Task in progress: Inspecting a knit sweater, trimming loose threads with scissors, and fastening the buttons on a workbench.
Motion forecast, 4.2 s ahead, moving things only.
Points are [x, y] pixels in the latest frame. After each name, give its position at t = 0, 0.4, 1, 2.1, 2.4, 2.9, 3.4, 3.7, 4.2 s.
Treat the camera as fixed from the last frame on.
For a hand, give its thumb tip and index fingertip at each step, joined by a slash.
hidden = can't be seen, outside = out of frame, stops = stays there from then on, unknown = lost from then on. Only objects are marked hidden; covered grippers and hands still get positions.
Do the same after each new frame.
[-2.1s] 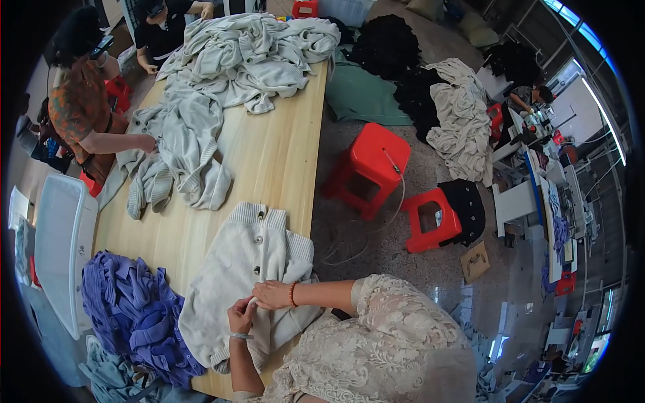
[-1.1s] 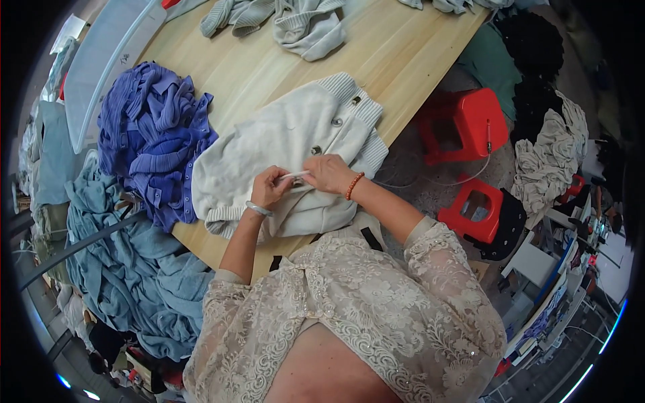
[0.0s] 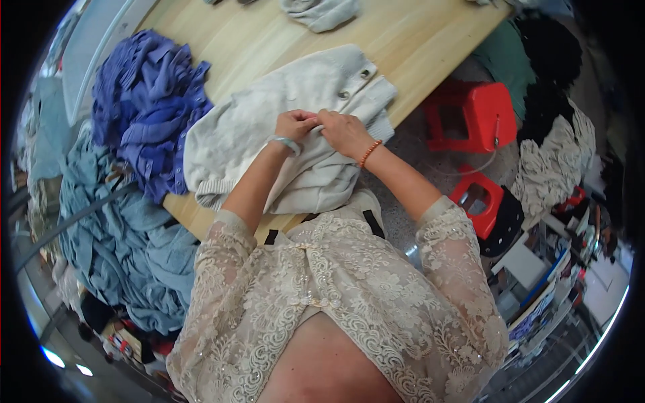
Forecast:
left hand: [319, 117]/[318, 117] [331, 125]/[332, 119] [323, 123]/[325, 120] [299, 100]/[293, 93] [297, 98]/[288, 90] [290, 95]/[281, 90] [287, 93]/[277, 89] [286, 89]/[275, 83] [281, 92]/[271, 85]
right hand: [326, 126]/[326, 121] [333, 128]/[335, 118] [341, 125]/[335, 119] [311, 152]/[287, 122] [309, 163]/[277, 138] [304, 185]/[265, 174] [305, 149]/[273, 124] [298, 173]/[264, 147] [301, 144]/[273, 117]

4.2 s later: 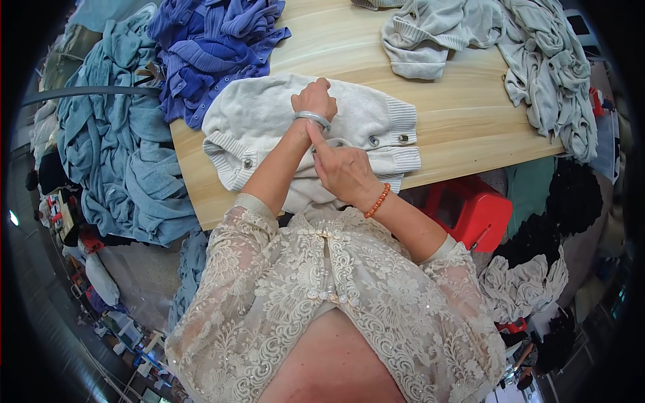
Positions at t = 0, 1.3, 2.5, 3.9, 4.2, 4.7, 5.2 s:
left hand: [329, 100]/[324, 88] [328, 101]/[321, 88] [320, 104]/[318, 94] [314, 98]/[313, 91] [318, 99]/[314, 90] stops
right hand: [320, 160]/[313, 125] [310, 175]/[302, 142] [321, 160]/[308, 125] [310, 166]/[304, 144] [319, 156]/[310, 137] [312, 163]/[305, 143] [320, 148]/[314, 134]

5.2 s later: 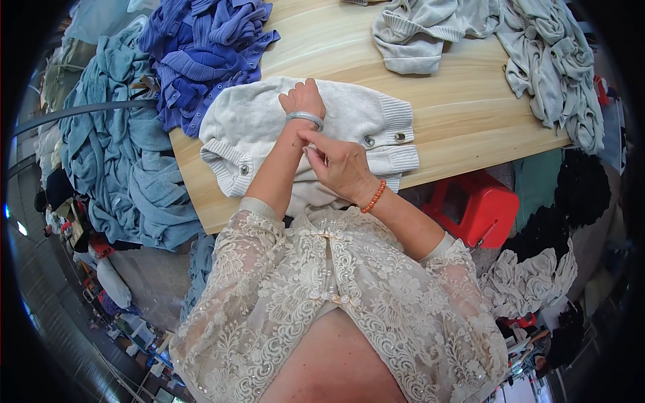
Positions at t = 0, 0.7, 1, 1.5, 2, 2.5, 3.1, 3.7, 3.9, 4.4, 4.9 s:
left hand: [314, 99]/[310, 90] [311, 90]/[311, 86] [314, 92]/[314, 87] [314, 95]/[314, 88] [317, 98]/[316, 90] [320, 101]/[319, 94] [327, 114]/[331, 115] outside outside [132, 394]/outside [364, 157]/[372, 150]
right hand: [310, 153]/[303, 139] [303, 170]/[294, 153] [304, 166]/[294, 147] [312, 168]/[302, 140] [309, 168]/[299, 146] [304, 174]/[303, 168] [436, 190]/[438, 199] [425, 197]/[427, 205] [424, 201]/[424, 206] [387, 178]/[388, 172] [374, 154]/[377, 151]

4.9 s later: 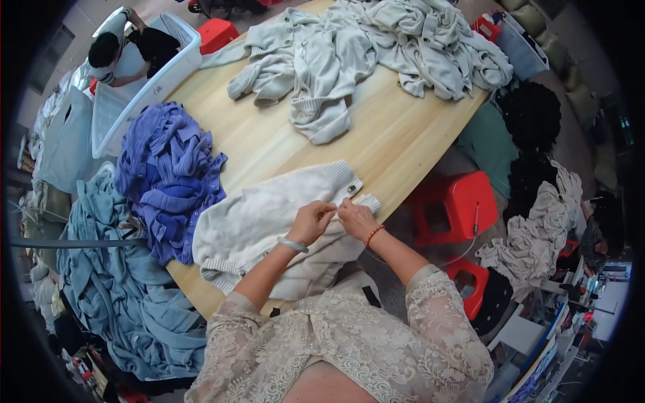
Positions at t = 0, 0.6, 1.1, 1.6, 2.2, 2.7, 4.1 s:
left hand: [333, 218]/[337, 210] [337, 215]/[336, 211] [346, 207]/[342, 211] [347, 219]/[345, 216] [330, 218]/[333, 215] [325, 221]/[322, 220] [351, 222]/[352, 217]
right hand: [343, 217]/[344, 213] [347, 225]/[348, 219] [348, 221]/[346, 204] [347, 224]/[347, 212] [349, 220]/[343, 216] [352, 227]/[357, 222] [357, 219]/[356, 213]

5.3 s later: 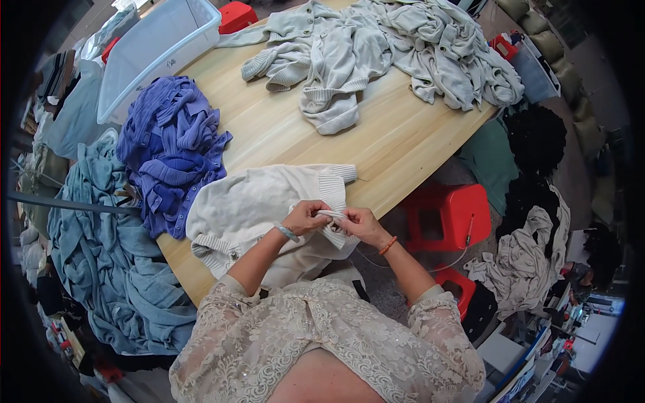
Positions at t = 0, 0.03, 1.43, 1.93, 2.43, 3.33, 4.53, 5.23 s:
light grey buttoned knit cardigan: [270, 220] [270, 220] [299, 215] [316, 222] [190, 7] hidden hidden hidden
light grey knit cardigan: [341, 73] [341, 73] [341, 73] [341, 73] [341, 73] [344, 72] [296, 165] [296, 183]
light grey knit cardigan with dark buttons: [285, 45] [285, 45] [285, 45] [285, 45] [285, 45] [285, 45] [309, 72] [307, 71]
left hand: [328, 218]/[331, 215] [330, 219]/[331, 215] [285, 248]/[285, 226] [315, 226]/[315, 208] outside [316, 139]/[323, 134] [281, 262]/[271, 255] [262, 247]/[259, 234]
right hand: [339, 223]/[335, 222] [339, 222]/[335, 221] [319, 230]/[312, 202] [330, 197]/[324, 186] [371, 160]/[368, 158] [351, 117]/[345, 98] [347, 111]/[348, 103] [370, 57]/[373, 43]

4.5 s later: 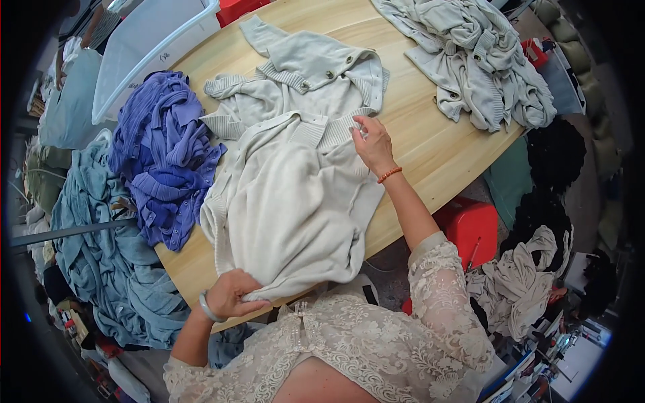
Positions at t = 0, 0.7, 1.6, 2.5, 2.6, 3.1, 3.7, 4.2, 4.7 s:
light grey knit cardigan: [287, 207] [294, 200] [290, 205] [274, 203] [270, 214] [280, 194] [274, 170] [274, 194] [261, 218]
light grey knit cardigan with dark buttons: [312, 79] [314, 69] [314, 62] [267, 127] stops
left hand: [268, 306]/[259, 297] [255, 266]/[253, 253] [261, 274]/[254, 265] [205, 242]/[208, 235] [207, 258]/[211, 252] [245, 250]/[244, 235] [241, 222]/[243, 212] [253, 265]/[249, 250] [207, 267]/[216, 254]
right hand: [354, 130]/[356, 119] [389, 57]/[393, 41] [298, 105]/[294, 89] [336, 220]/[330, 218] [355, 213]/[348, 219] [323, 226]/[322, 215] [312, 229]/[309, 206] [284, 237]/[278, 227] [301, 254]/[291, 244]

